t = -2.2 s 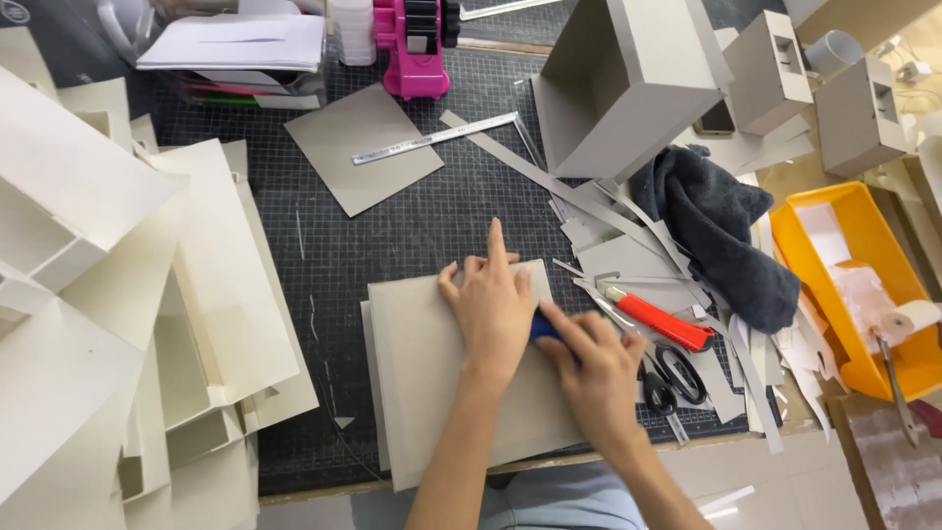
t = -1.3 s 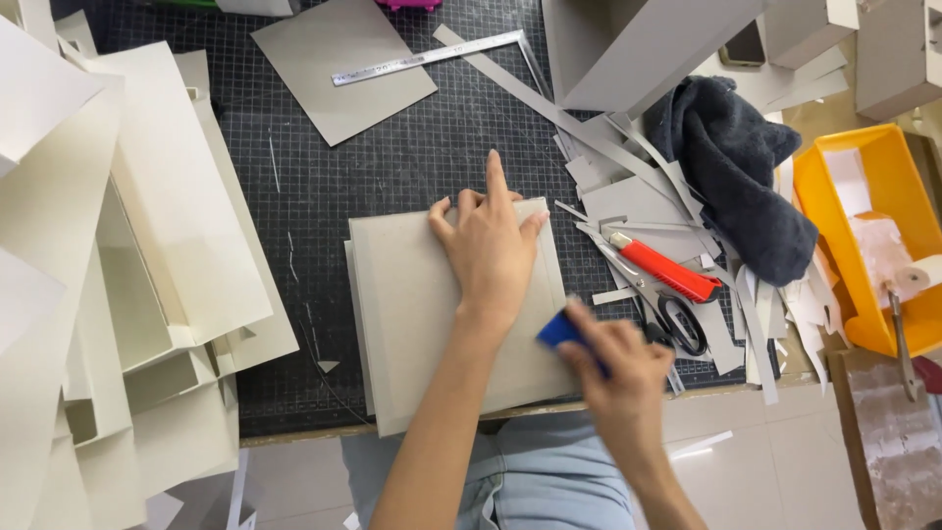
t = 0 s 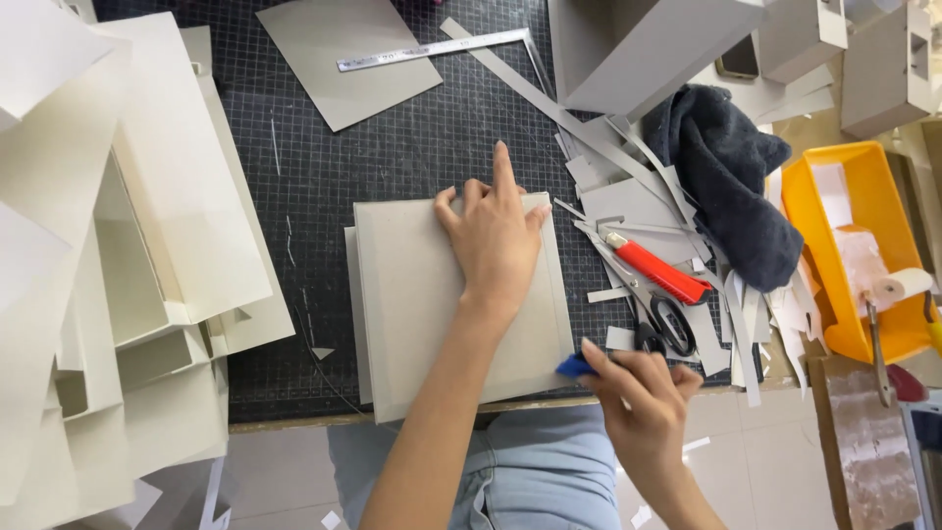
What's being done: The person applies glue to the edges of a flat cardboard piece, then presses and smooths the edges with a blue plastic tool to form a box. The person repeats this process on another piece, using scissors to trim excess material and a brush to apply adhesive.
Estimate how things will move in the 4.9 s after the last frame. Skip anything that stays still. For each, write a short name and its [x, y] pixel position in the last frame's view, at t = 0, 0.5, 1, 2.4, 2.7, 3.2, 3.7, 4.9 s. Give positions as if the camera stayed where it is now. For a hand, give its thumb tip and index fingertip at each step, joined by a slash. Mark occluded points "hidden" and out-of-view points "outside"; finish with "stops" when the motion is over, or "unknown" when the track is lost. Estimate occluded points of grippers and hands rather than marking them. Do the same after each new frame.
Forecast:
blue plastic squeegee: [580, 365] [568, 257] [568, 197] [602, 330] [599, 289] [577, 180] [562, 145] [566, 173]
left hand: [541, 211]/[501, 151] [520, 203]/[501, 150] [521, 202]/[501, 149] [528, 201]/[554, 194] [527, 203]/[554, 194] [523, 207]/[551, 191] [525, 201]/[538, 191] [521, 206]/[508, 155]
right hand: [587, 364]/[585, 338] [575, 262]/[575, 242] [562, 198]/[571, 164] [590, 341]/[608, 305] [583, 299]/[608, 263] [562, 191]/[590, 157] [546, 155]/[571, 124] [569, 181]/[552, 167]

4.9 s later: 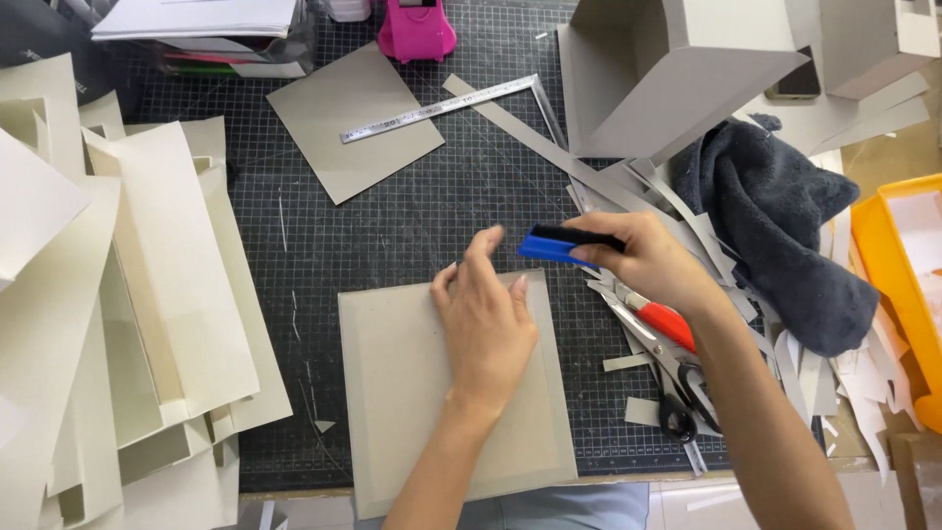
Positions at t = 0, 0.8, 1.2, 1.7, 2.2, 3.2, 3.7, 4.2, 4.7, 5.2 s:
blue plastic squeegee: [567, 246] [566, 266] [558, 253] [560, 250] [556, 248] [554, 245] [549, 248] [501, 255] [552, 270] [559, 430]
left hand: [516, 285]/[496, 236] [510, 293]/[470, 219] [509, 294]/[472, 219] [510, 293]/[490, 214] [512, 294]/[492, 216] [512, 296]/[490, 217] [513, 294]/[490, 218] [505, 293]/[438, 217] [483, 271]/[431, 208] [525, 270]/[464, 214]
right hand: [571, 254]/[551, 240] [567, 241]/[548, 253] [573, 242]/[552, 251] [564, 249]/[543, 218] [565, 249]/[538, 215] [559, 248]/[532, 214] [557, 252]/[534, 215] [509, 252]/[484, 219] [558, 280]/[546, 242] [574, 418]/[554, 395]

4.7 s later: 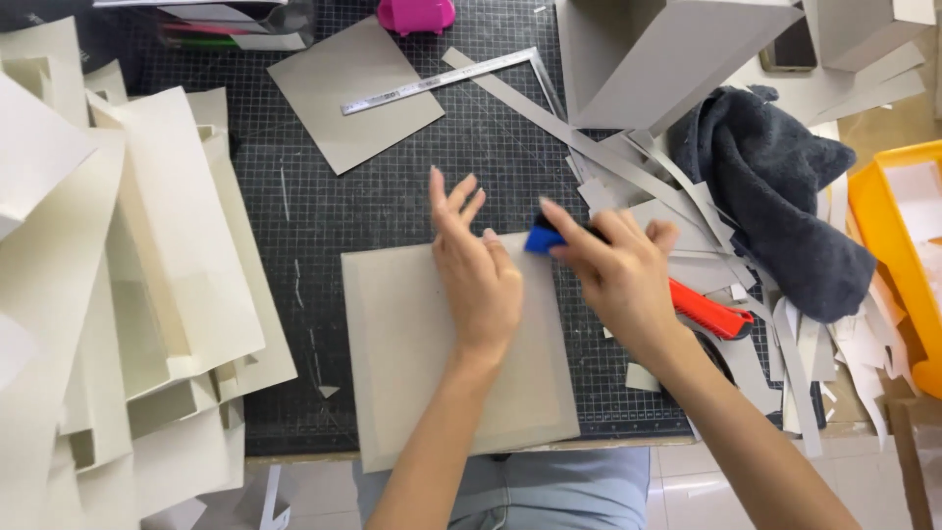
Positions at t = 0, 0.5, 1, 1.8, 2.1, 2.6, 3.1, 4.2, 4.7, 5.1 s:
blue plastic squeegee: [552, 237] [557, 393] [570, 411] [633, 468] [634, 464] [632, 471] [629, 468] [619, 468] [615, 472] [572, 472]
left hand: [484, 237]/[432, 172] [525, 238]/[464, 178] [532, 244]/[463, 178] [535, 242]/[476, 178] [534, 245]/[475, 180] [535, 244]/[477, 179] [530, 245]/[474, 179] [536, 245]/[528, 205] stops
right hand: [558, 248]/[546, 209] [573, 383]/[553, 358] [580, 402]/[570, 375] [637, 469]/[613, 460] [623, 457]/[609, 457] [619, 461]/[608, 463] [616, 462]/[599, 459] [632, 474]/[616, 452] [647, 471]/[597, 458] [612, 469]/[552, 460]

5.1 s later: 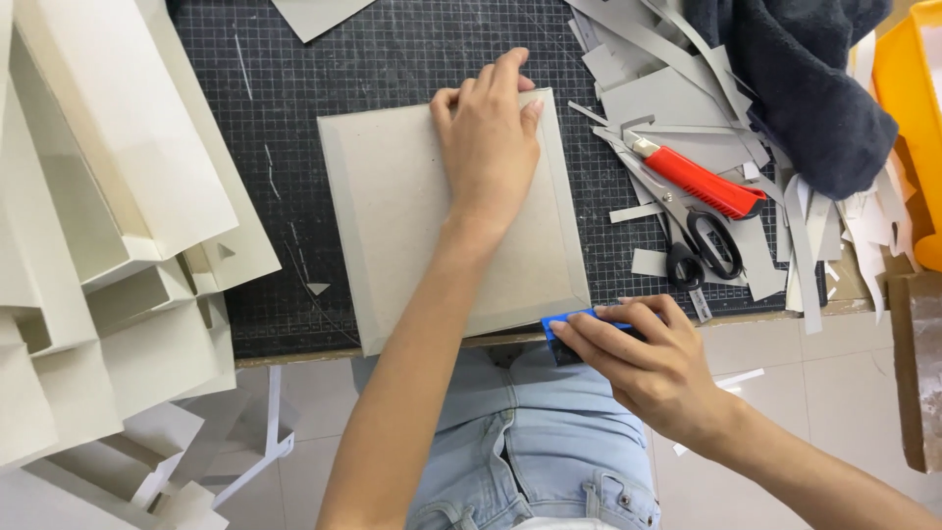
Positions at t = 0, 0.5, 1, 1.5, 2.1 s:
blue plastic squeegee: [580, 333] [495, 357] [643, 255] [623, 251] [629, 305]
right hand: [621, 327]/[559, 323] [528, 373]/[485, 354] [623, 266]/[649, 228] [598, 269]/[633, 220] [619, 306]/[615, 301]

